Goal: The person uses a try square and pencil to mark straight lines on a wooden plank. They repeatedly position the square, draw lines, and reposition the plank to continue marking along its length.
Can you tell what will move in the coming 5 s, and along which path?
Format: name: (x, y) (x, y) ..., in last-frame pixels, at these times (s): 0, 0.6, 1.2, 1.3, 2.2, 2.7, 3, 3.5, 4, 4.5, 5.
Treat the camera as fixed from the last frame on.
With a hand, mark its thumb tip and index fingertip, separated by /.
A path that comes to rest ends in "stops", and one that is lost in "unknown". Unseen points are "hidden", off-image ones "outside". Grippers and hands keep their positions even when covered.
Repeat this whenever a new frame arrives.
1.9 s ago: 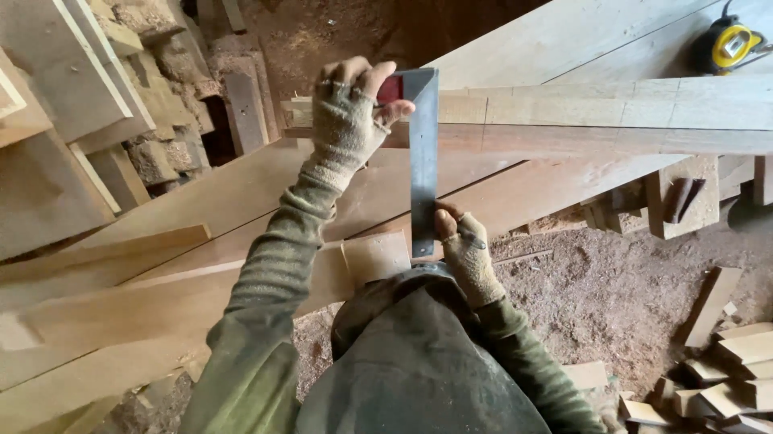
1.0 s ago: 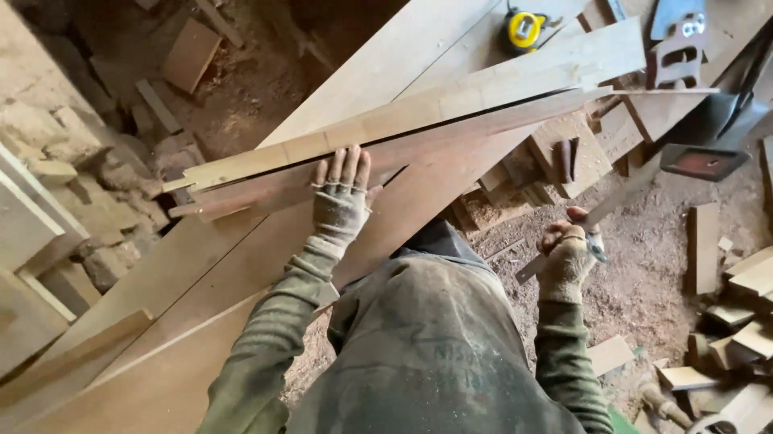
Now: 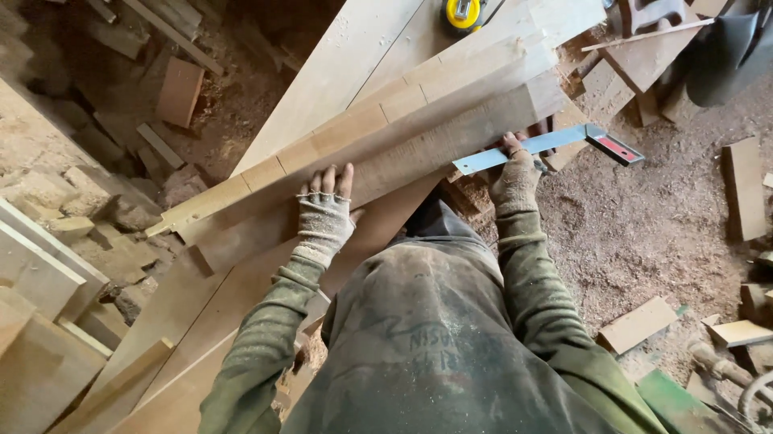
steel try square with red handle: (553, 141) (558, 148) (561, 148) (561, 147) (609, 128) (623, 141) (666, 157) (670, 103) (678, 66) (669, 59) (667, 67)
reddish-brown wooden plank: (386, 170) (388, 175) (395, 172) (397, 171) (376, 160) (368, 152) (376, 150) (387, 142) (395, 147) (387, 146) (388, 140)
grey-green marking pencil: hidden hidden hidden hidden (577, 187) (639, 177) (672, 179) (722, 78) (684, 10) (675, 5) (684, 12)
left hand: (363, 209)/(348, 165) (369, 195)/(381, 160) (384, 203)/(363, 161) (380, 202)/(359, 172) (373, 183)/(353, 151) (352, 181)/(331, 119) (358, 177)/(334, 121) (377, 166)/(339, 118) (354, 173)/(340, 123) (364, 165)/(341, 122) (361, 156)/(345, 117)
right hand: (507, 134)/(517, 137) (511, 139)/(520, 142) (524, 138)/(531, 142) (524, 136)/(531, 142) (544, 155)/(553, 147) (603, 151)/(611, 150) (649, 153)/(659, 140) (675, 72)/(663, 74) (641, 30)/(633, 36) (634, 25)/(633, 33) (642, 32)/(638, 38)

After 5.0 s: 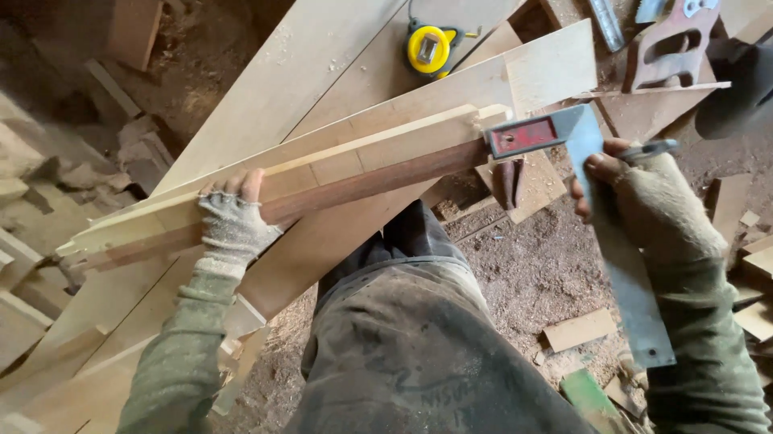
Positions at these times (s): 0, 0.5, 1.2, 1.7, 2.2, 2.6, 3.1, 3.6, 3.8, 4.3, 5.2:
steel try square with red handle: (606, 207) (552, 211) (339, 200) (343, 191) (345, 197) (346, 200) (347, 202) (347, 199) (347, 200) (344, 200) (321, 207)
reddish-brown wooden plank: (308, 201) (309, 194) (320, 188) stops
grey-green marking pencil: (643, 152) (571, 285) (376, 257) (383, 250) (386, 248) (425, 268) (400, 253) (400, 245) (394, 239) (378, 208) (379, 261)
left hand: (279, 210)/(258, 171) (303, 240)/(237, 169) (303, 156)/(279, 122) (307, 149)/(286, 118) (309, 157)/(290, 128) (307, 160)/(291, 132) (305, 160)/(289, 133) (308, 158)/(292, 130) (308, 158)/(291, 130) (306, 158)/(290, 131) (269, 162)/(256, 141)
right hand: (594, 158)/(590, 160) (540, 247)/(544, 248) (349, 239)/(346, 241) (354, 231)/(352, 234) (353, 232)/(355, 229) (401, 241)/(394, 228) (373, 233)/(371, 210) (378, 226)/(372, 207) (371, 220)/(368, 201) (356, 183)/(353, 171) (345, 251)/(347, 243)

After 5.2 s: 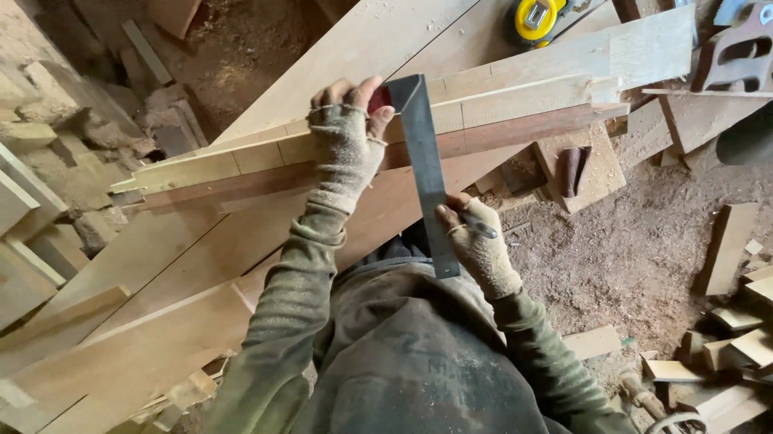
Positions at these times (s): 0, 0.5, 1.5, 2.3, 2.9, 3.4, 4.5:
steel try square with red handle: (425, 158) (399, 163) (402, 162) (397, 160) (398, 160) (398, 160) (268, 185)
grey-green marking pencil: (473, 222) (444, 226) (450, 233) (447, 186) (456, 197) (458, 205) (323, 254)
left hand: (386, 101)/(375, 80) (360, 111)/(349, 87) (368, 115)/(357, 85) (365, 112)/(354, 88) (366, 113)/(354, 87) (367, 113)/(354, 88) (230, 138)/(206, 112)
right hand: (439, 209)/(438, 202) (414, 212)/(414, 206) (429, 209)/(429, 201) (427, 157)/(414, 150) (431, 168)/(420, 162) (431, 180)/(424, 175) (299, 246)/(296, 234)

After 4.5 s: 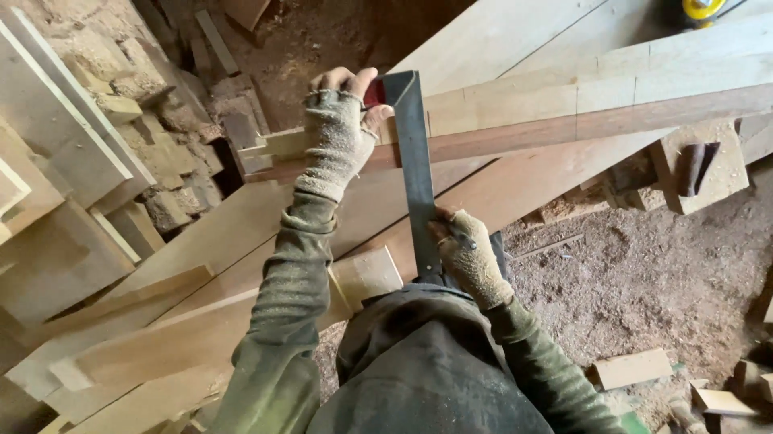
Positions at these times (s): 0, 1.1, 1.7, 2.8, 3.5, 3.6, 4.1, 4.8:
steel try square with red handle: (414, 157) (419, 168) (418, 165) (428, 167) stops
grey-green marking pencil: (459, 235) (508, 235) (473, 159) (469, 218) (470, 244) (470, 248) (470, 264) (460, 266)
left hand: (389, 102)/(370, 73) (394, 112)/(379, 82) (395, 112)/(379, 82) (409, 119)/(389, 88) (420, 113)/(379, 86) (422, 111)/(381, 89) (410, 112)/(370, 94) (409, 109)/(374, 91)
right hand: (432, 225)/(428, 214) (486, 207)/(478, 199) (449, 138)/(444, 124) (457, 216)/(446, 202) (520, 252)/(514, 243) (496, 253)/(491, 240) (457, 271)/(445, 253) (445, 267)/(439, 256)

